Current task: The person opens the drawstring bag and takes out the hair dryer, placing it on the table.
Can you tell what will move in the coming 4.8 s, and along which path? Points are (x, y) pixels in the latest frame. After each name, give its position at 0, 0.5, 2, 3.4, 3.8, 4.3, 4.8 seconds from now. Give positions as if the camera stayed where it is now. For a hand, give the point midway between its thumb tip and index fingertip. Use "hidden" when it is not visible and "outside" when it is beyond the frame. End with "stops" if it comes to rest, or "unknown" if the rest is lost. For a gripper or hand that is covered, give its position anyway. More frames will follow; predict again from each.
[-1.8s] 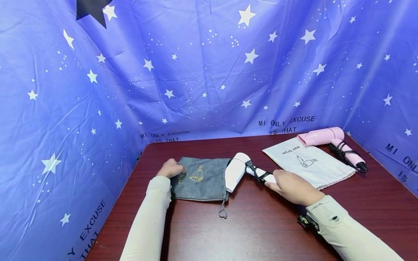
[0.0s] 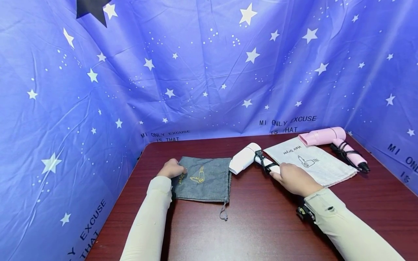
white hair dryer: (256, 157) (258, 154) (259, 147) (258, 142) stops
right hand: (283, 175) (283, 172) (278, 167) (272, 158) (272, 157) (263, 149) (229, 166)

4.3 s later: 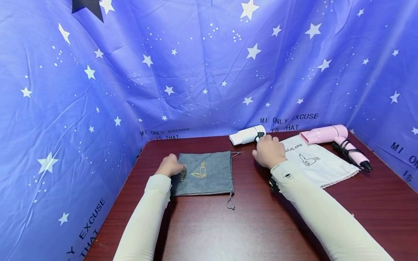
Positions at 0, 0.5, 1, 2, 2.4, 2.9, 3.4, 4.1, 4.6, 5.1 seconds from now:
gray drawstring bag: (203, 173) (203, 174) (204, 174) (213, 175) (217, 175) (221, 173) (225, 172) (227, 170) stops
left hand: (186, 167) (191, 173) (199, 181) (203, 175) (207, 171) (211, 169) (216, 166) (221, 163) (228, 158) (229, 157)
right hand: (264, 147) (230, 165) (227, 176) (231, 185) (234, 188) (235, 187) (238, 187) (240, 183) (245, 180) (246, 179)

